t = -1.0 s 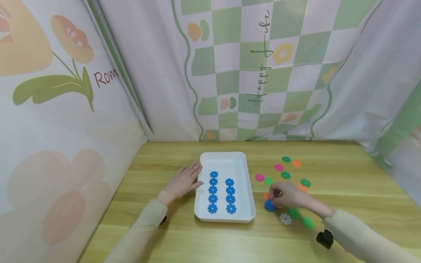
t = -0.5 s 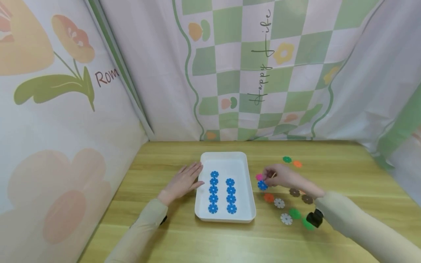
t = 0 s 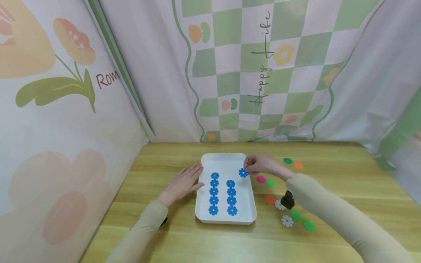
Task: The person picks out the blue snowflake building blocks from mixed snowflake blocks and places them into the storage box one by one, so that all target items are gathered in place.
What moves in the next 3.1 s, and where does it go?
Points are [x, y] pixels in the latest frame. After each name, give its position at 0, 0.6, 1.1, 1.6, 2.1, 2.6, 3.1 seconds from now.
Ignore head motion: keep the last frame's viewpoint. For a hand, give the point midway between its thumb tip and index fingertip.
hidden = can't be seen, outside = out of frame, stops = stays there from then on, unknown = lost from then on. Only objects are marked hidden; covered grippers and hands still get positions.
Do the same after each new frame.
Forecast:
blue snowflake block: [243, 172] [233, 172] [230, 173] stops
right hand: [254, 170] [244, 169] stops

